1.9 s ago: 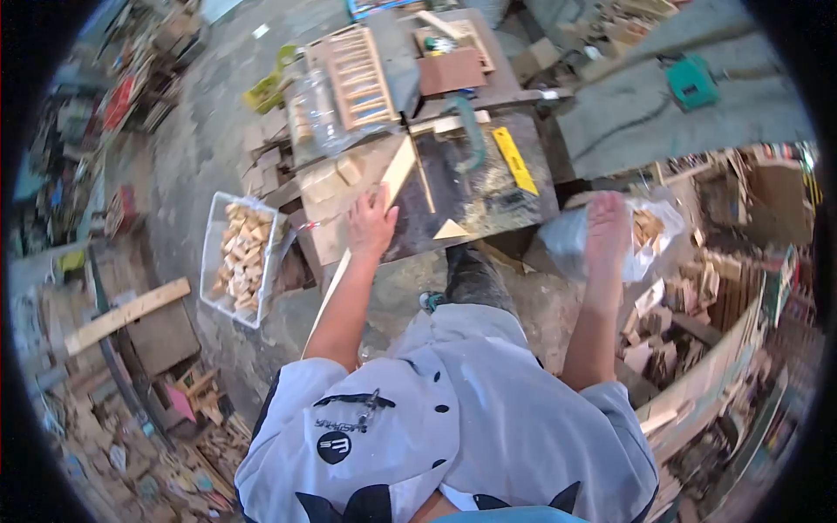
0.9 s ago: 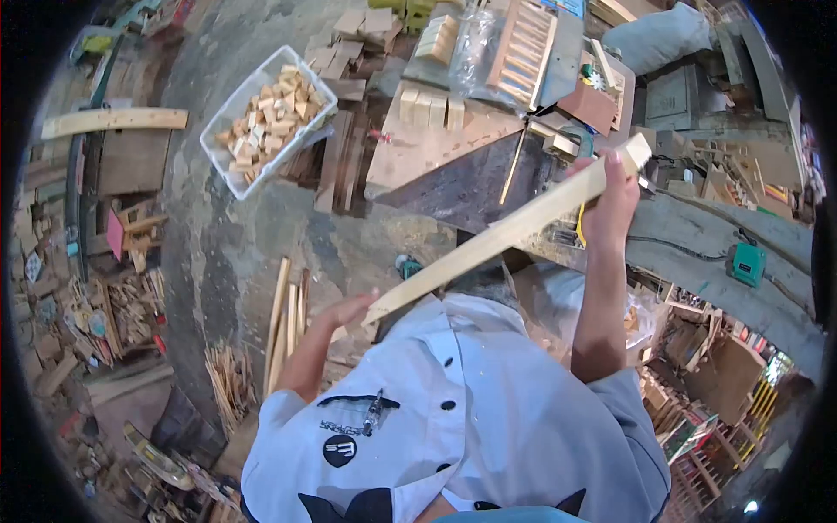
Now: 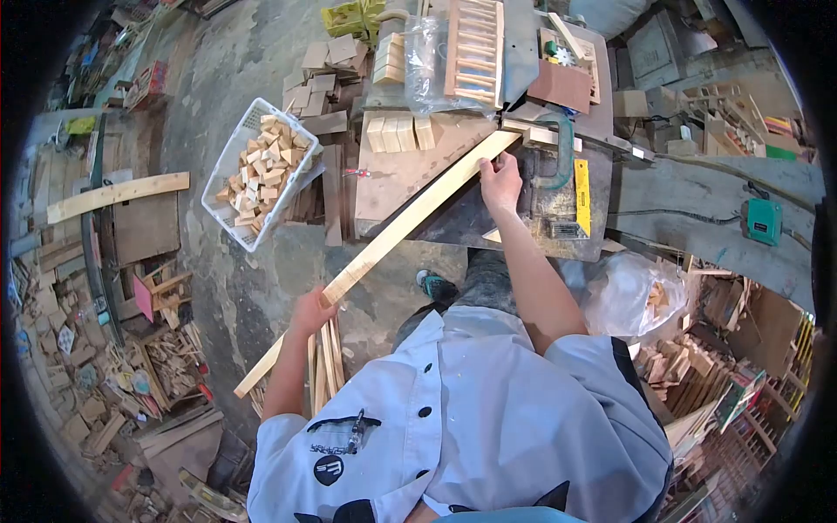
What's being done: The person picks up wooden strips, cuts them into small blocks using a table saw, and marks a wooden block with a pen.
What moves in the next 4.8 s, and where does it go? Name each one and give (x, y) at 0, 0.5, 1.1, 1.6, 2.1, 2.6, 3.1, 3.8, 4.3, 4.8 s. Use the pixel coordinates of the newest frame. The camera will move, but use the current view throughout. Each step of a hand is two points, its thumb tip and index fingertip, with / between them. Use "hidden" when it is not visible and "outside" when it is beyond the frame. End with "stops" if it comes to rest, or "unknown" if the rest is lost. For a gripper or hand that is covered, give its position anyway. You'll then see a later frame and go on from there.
long wooden strip: (373, 252) (378, 238) (383, 234) (392, 221) (396, 212) (391, 205) (388, 191) (384, 194) (375, 234) (379, 228)
table saw sled: (473, 187) (473, 187) (473, 187) (481, 195) (482, 190) (483, 177) (485, 159) (486, 158) (484, 184) (480, 185)
triangular wooden block: hidden hidden hidden hidden hidden hidden hidden (510, 107) (504, 171) (493, 216)
left hand: (337, 306)/(325, 293) (336, 297)/(324, 283) (355, 274)/(341, 246) (452, 187)/(462, 159) (451, 184)/(464, 158) (454, 172)/(465, 145) (454, 156)/(467, 127) unknown
right hand: (482, 159)/(499, 154) (484, 156)/(498, 153) (488, 152)/(501, 150) (496, 161)/(505, 158) (533, 145)/(520, 128) (534, 133)/(523, 119) (529, 113)/(526, 106) (530, 116)/(523, 104) (518, 165)/(514, 154) (478, 169)/(491, 154)

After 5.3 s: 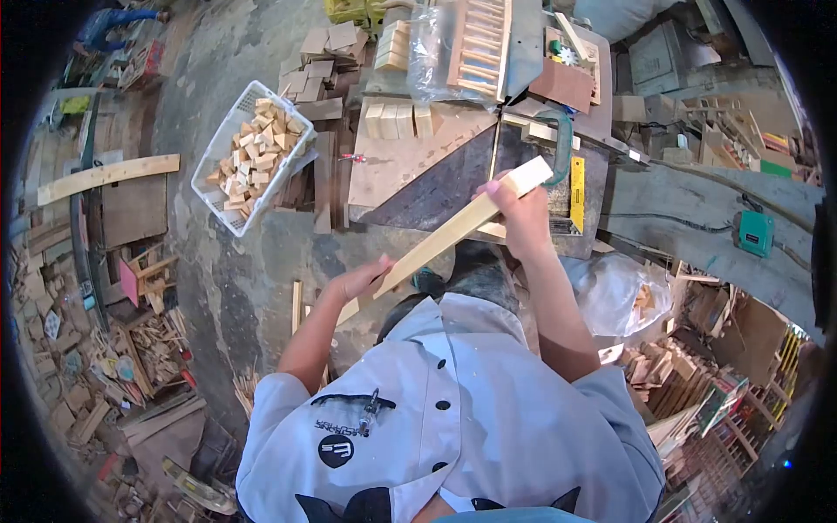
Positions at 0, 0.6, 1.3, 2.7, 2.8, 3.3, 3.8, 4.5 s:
long wooden strip: (408, 264) (383, 256) (372, 227) (390, 201) (388, 202) (382, 205) (381, 192) (382, 162)
table saw sled: (476, 177) (476, 177) (476, 177) (479, 176) (479, 176) (482, 175) (484, 158) (486, 132)
left hand: (390, 259)/(408, 276) (372, 291)/(360, 274) (359, 260)/(344, 240) (452, 176)/(463, 149) (451, 173)/(466, 150) (451, 170)/(466, 148) (453, 158)/(468, 133) (457, 128)/(472, 103)
right hand: (488, 188)/(490, 186) (473, 147)/(482, 150) (479, 147)/(492, 157) (486, 140)/(499, 149) (488, 139)/(500, 146) (535, 144)/(520, 129) (534, 127)/(522, 116) (535, 98)/(526, 90)

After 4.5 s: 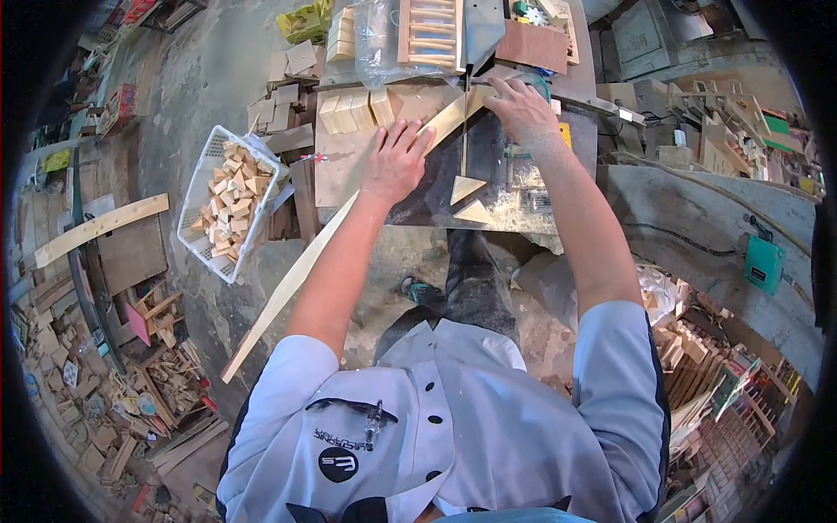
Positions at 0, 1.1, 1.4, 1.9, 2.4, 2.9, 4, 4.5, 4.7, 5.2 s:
long wooden strip: (343, 213) (345, 268) (340, 275) (336, 281) (338, 279) (340, 276) (345, 269) (340, 273) (340, 273) (333, 284)
table saw sled: (452, 160) (450, 209) stops
triangular wooden block: (472, 212) (472, 212) (472, 212) (472, 212) (472, 212) (472, 212) (472, 212) (472, 212) (466, 273) (454, 278)
triangular wooden block: (464, 188) (464, 188) (464, 188) (464, 188) (464, 188) (477, 241) (462, 216) (465, 263) (468, 261) (458, 263)
triangular wooden block: (476, 99) (470, 192) (453, 199) (400, 157) stops
left hand: (419, 160)/(431, 130) (417, 211)/(429, 186) (416, 212)/(426, 186) (421, 220)/(421, 194) (416, 213)/(425, 188) stops
right hand: (504, 111)/(493, 102) (485, 188)/(477, 175) (453, 215)/(470, 191) (401, 168)/(413, 147) (464, 234)/(466, 215) (460, 262)/(468, 231) (465, 230)/(470, 211) (477, 273)/(473, 258) (476, 272)/(477, 251) (459, 291)/(468, 251)

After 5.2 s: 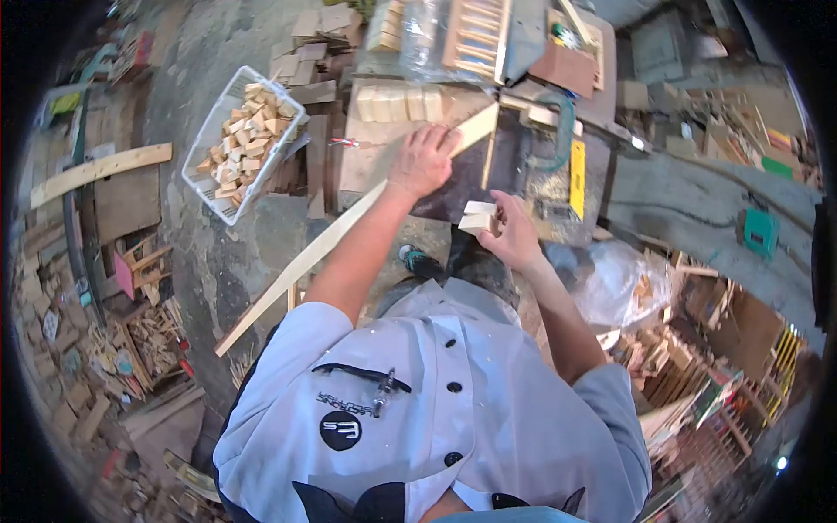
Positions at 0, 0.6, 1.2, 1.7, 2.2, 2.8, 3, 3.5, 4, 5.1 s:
long wooden strip: (352, 217) (358, 213) (396, 229) (397, 291) (366, 288) (365, 239) (367, 219) (379, 200) (392, 186) (376, 195)
triangular wooden block: (475, 224) (418, 178) (367, 139) stops
triangular wooden block: (480, 209) (433, 172) (385, 138) stops
left hand: (446, 160)/(458, 132) (447, 163)/(456, 137) (463, 204)/(467, 173) (402, 278)/(397, 284) (344, 332)/(331, 314) (327, 297)/(318, 275) (320, 280)/(314, 258) (317, 266)/(309, 243) (332, 253)/(322, 227) (446, 155)/(464, 136)
right hand: (481, 233)/(492, 197) (355, 144)/(381, 123) (499, 157)/(519, 134) (593, 177)/(573, 171) (514, 158)/(522, 146) (466, 142)/(480, 138) (469, 138)/(487, 135) (475, 134)/(491, 132) (485, 125)/(498, 132) (531, 128)/(519, 116)

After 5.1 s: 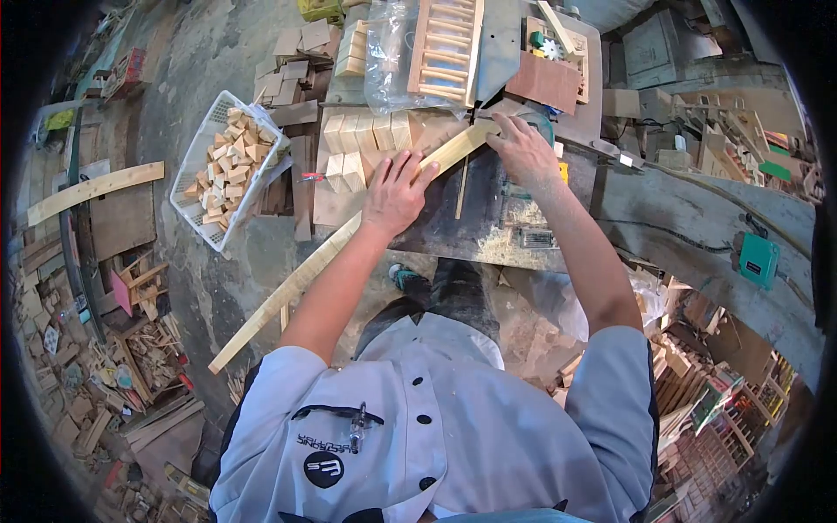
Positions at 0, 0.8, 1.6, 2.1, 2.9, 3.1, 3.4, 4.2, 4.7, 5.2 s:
long wooden strip: (347, 231) (343, 225) (342, 227) (342, 233) (325, 253) (317, 254) (309, 282) (335, 279) (329, 251) (339, 241)
triangular wooden block: hidden hidden (482, 130) (478, 134) (376, 163) (377, 172) (384, 168) stops
left hand: (418, 186)/(435, 165) (418, 179)/(435, 157) (417, 178)/(435, 157) (417, 183)/(434, 163) (422, 194)/(425, 173) (429, 200)/(429, 180) (439, 234)/(447, 213) (331, 304)/(316, 288) (321, 278)/(306, 266) (325, 273)/(310, 262)
right hand: (508, 153)/(494, 139) (509, 145)/(496, 132) (503, 143)/(498, 136) (495, 150)/(485, 125) (372, 149)/(394, 133) (363, 167)/(383, 148) (406, 219)/(402, 181) (468, 192)/(450, 168) (434, 186)/(447, 156) (442, 178)/(456, 150)

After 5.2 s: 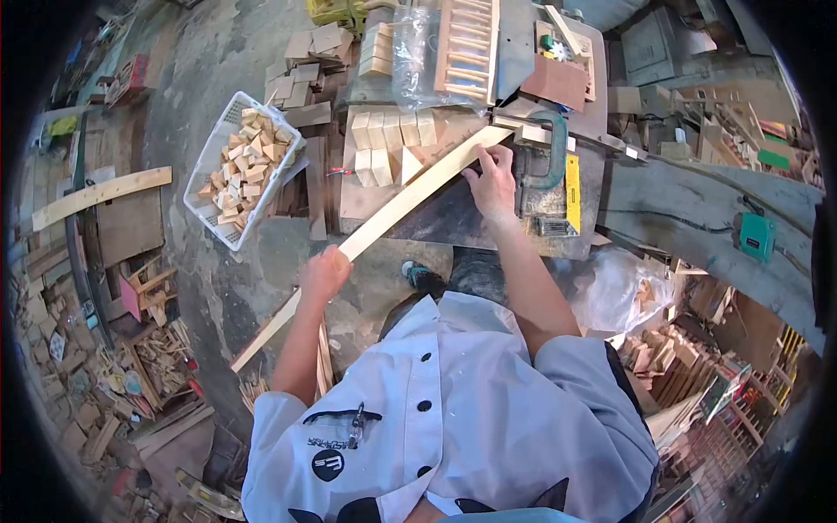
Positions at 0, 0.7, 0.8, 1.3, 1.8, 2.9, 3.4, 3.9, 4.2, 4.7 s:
long wooden strip: (366, 234) (379, 218) (381, 216) (374, 218) (374, 212) (373, 187) (375, 193) (365, 233) (360, 245) (356, 257)
table saw sled: (466, 183) (471, 184) (471, 183) (471, 183) (472, 176) (475, 152) (476, 157) (469, 185) (457, 182) (457, 182)
triangular wooden block: hidden hidden hidden hidden hidden (501, 99) (502, 106) (498, 156) (487, 205) (426, 160)
left hand: (351, 267)/(335, 256) (411, 214)/(418, 186) (411, 211)/(421, 184) (411, 210)/(421, 182) (412, 202)/(422, 174) (416, 174)/(424, 147) (416, 180)/(425, 154) (411, 214)/(420, 189) (411, 217)/(422, 198) (425, 232)/(436, 206)
right hand: (465, 173)/(478, 146) (481, 163)/(484, 145) (482, 162)/(483, 145) (518, 142)/(514, 132) (518, 134)/(515, 125) (521, 106)/(516, 99) (518, 111)/(516, 105) (509, 157)/(501, 140) (502, 221)/(492, 199) (424, 171)/(437, 150)

